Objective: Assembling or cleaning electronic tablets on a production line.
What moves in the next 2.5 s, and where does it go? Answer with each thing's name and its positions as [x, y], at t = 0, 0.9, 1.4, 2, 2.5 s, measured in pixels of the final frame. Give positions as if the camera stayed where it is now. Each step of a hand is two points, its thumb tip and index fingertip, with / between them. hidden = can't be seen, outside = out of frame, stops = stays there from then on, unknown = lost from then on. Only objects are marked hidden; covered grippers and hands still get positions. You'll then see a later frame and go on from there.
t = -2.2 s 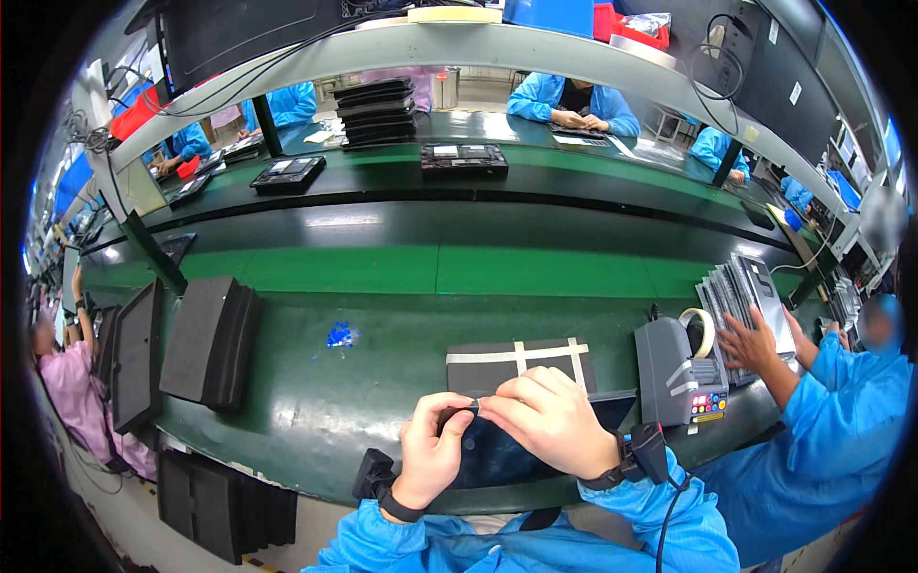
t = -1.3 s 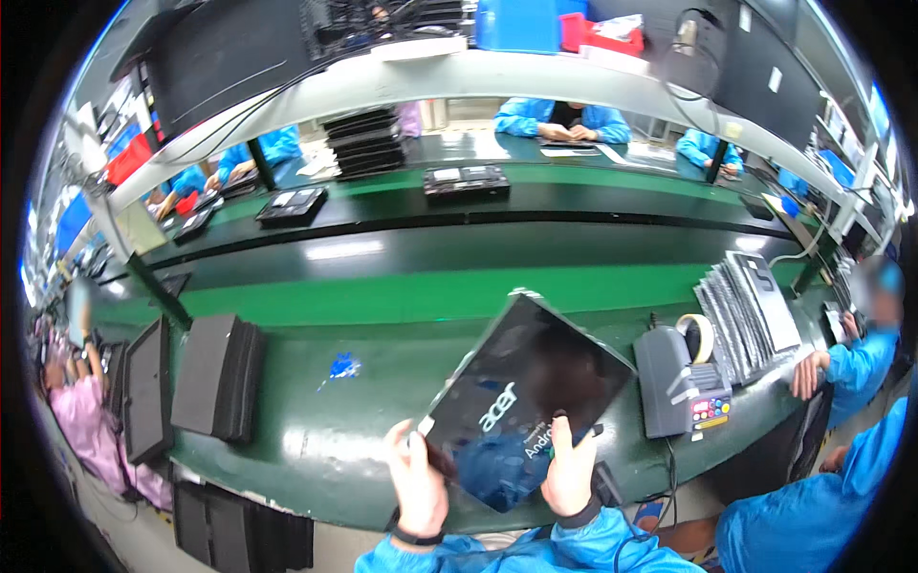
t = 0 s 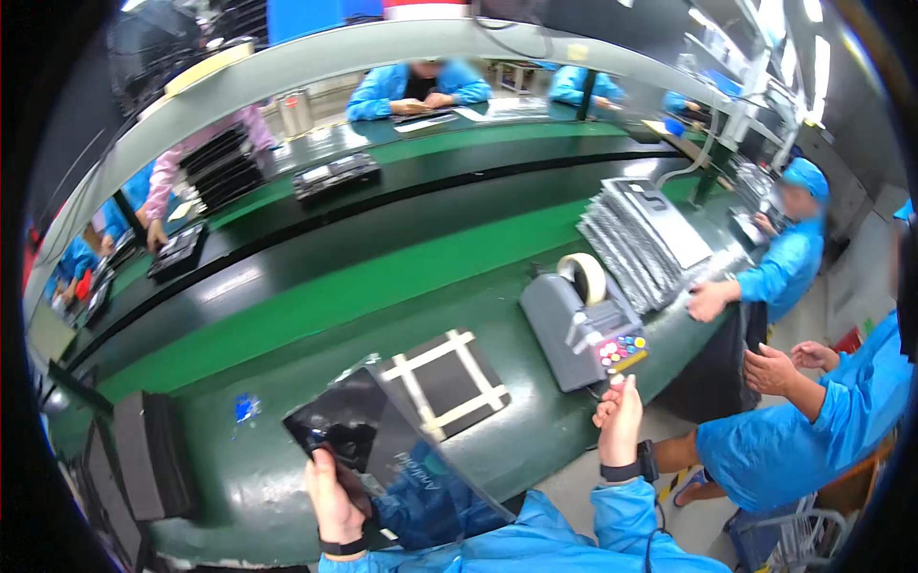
black Acer tablet: [390, 461] [397, 461] [394, 463] [299, 354] [277, 288]
small piece of tape: [617, 380] [425, 383] [412, 384] hidden hidden
left hand: [317, 451]/[333, 440] [342, 446]/[353, 451] [341, 451]/[349, 449] [243, 355]/[259, 355] [259, 306]/[269, 308]
right hand: [630, 380]/[618, 385] [438, 381]/[457, 375] [415, 384]/[415, 387] [540, 406]/[529, 416] [532, 413]/[526, 422]

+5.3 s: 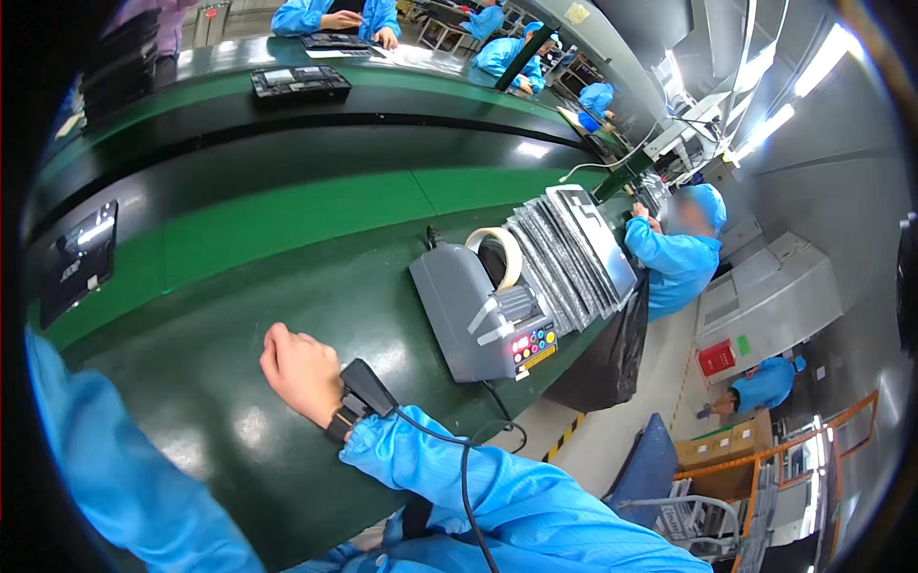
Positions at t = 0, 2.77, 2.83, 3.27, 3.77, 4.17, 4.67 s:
right hand: [270, 344]/[276, 343] [542, 266]/[579, 122] [542, 266]/[579, 122] unknown

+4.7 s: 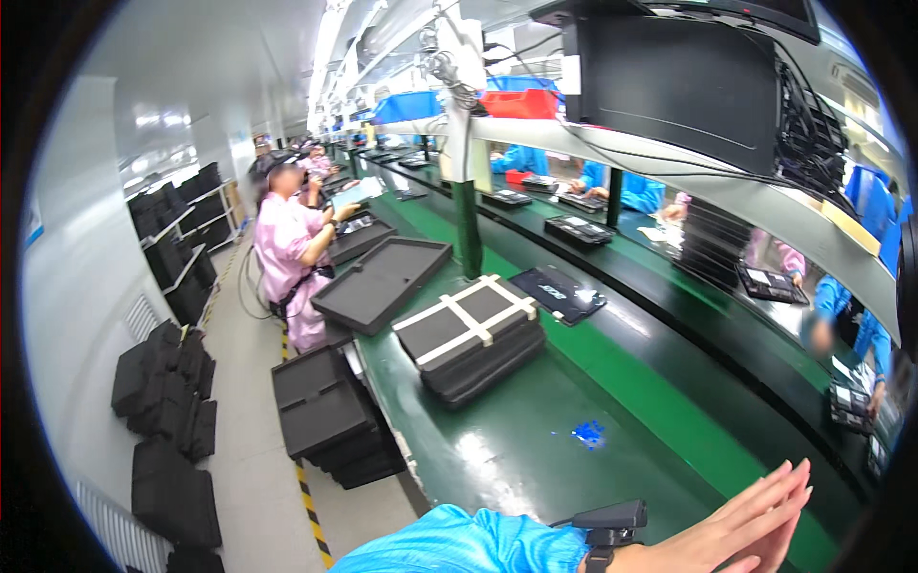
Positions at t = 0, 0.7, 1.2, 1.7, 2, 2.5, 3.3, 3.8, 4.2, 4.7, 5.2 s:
left hand: [752, 562]/[803, 498] [750, 527]/[793, 480] [755, 508]/[779, 481] [746, 507]/[757, 492] [753, 519]/[756, 509] [726, 550]/[753, 508] [713, 513]/[748, 456] [708, 537]/[759, 481] [707, 529]/[758, 465] [717, 518]/[754, 465] [705, 532]/[750, 479]
right hand: outside/[807, 497] [768, 533]/[785, 483] [761, 514]/[763, 478] [733, 530]/[735, 497] [700, 547]/[725, 510] [753, 565]/[744, 541] [713, 521]/[721, 513] [722, 522]/[699, 531] [718, 515]/[703, 524] [727, 505]/[709, 513] [718, 515]/[698, 534]

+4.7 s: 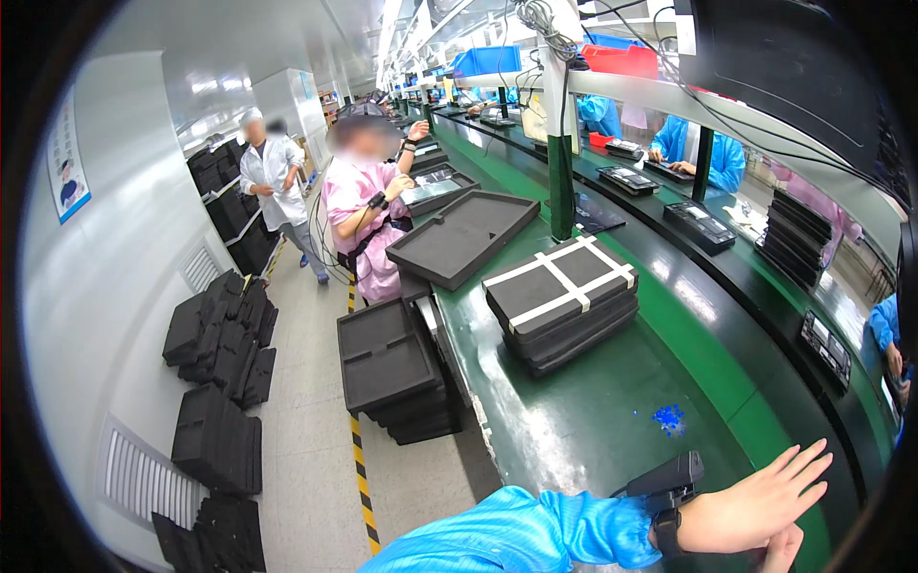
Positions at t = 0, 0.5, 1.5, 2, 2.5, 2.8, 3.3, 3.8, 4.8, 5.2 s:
left hand: [773, 530]/[818, 480] [760, 544]/[811, 494] [777, 549]/[825, 506] [786, 551]/[829, 511] [781, 563]/[827, 527] [784, 546]/[824, 508] [786, 550]/[826, 511] [763, 545]/[815, 507] [771, 537]/[801, 513] [778, 541]/[815, 499]
right hand: [785, 518]/[764, 524] [776, 527]/[750, 544] [772, 557]/[755, 552] [778, 554]/[767, 545] [794, 552]/[775, 540] [780, 554]/[757, 554] [796, 541]/[763, 558] [774, 536]/[745, 559] [779, 534]/[763, 535] [769, 548]/[780, 529]

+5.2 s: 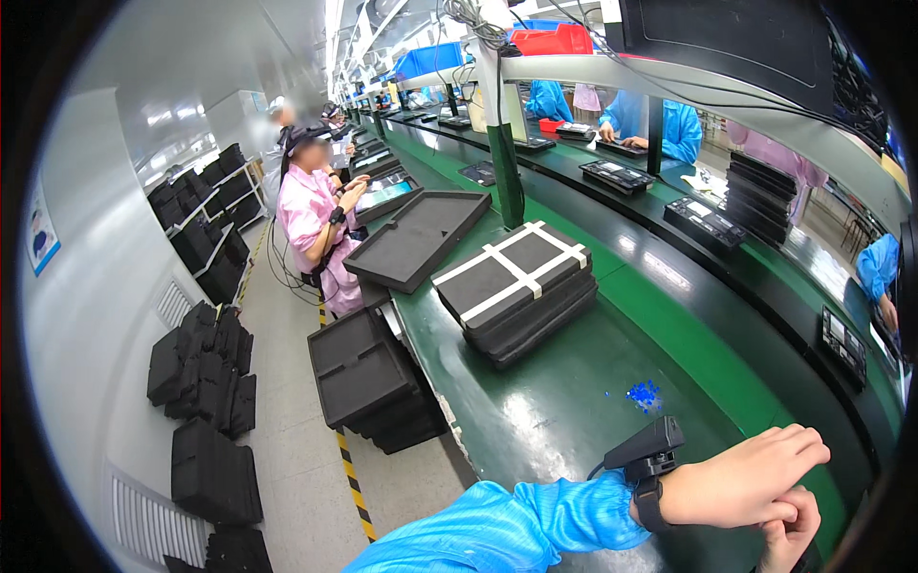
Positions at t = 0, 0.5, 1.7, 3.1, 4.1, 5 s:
left hand: [777, 509]/[812, 462] [786, 505]/[820, 453] outside/[791, 533] [745, 560]/[798, 505] outside/[793, 534] [773, 503]/[822, 463]
right hand: [769, 518]/[778, 496] [776, 517]/[790, 500] [746, 556]/[760, 556] [726, 558]/[736, 569] [728, 555]/[711, 563] [788, 481]/[753, 513]

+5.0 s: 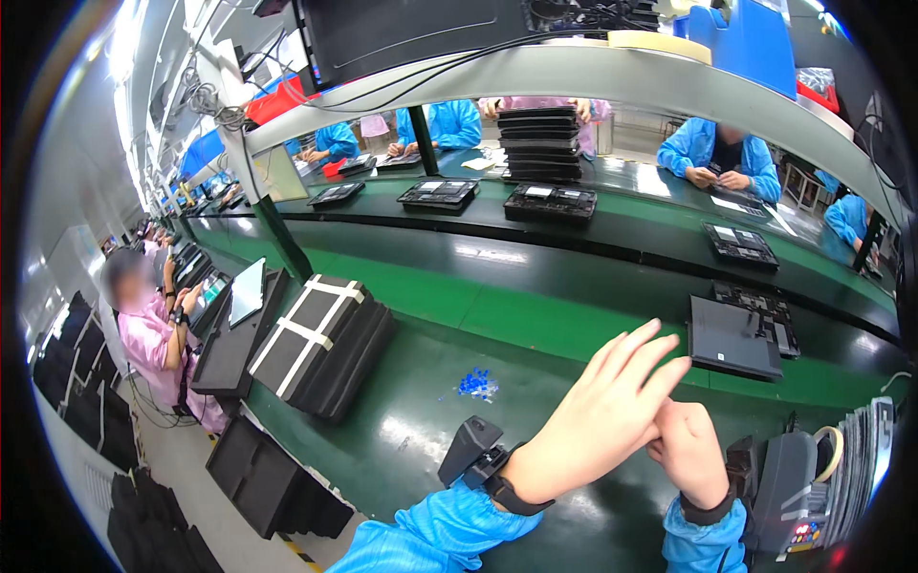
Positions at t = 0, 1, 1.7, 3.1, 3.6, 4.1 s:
silver-backed display panel: [733, 338] [733, 338] [692, 341] [561, 501] [559, 494] [564, 492]
open tablet chassis with circuit boards: [759, 315] [759, 315] [725, 311] [631, 430] stops
left hand: [657, 424]/[687, 364] [646, 432]/[670, 418] [359, 354]/[374, 401] [483, 503]/[493, 492] [524, 435]/[517, 438] [533, 440]/[519, 438]
right hand: [662, 396]/[643, 442] [691, 352]/[671, 376] [759, 321]/[765, 338] [636, 466]/[626, 467] [632, 472]/[621, 467] [631, 475]/[622, 470]

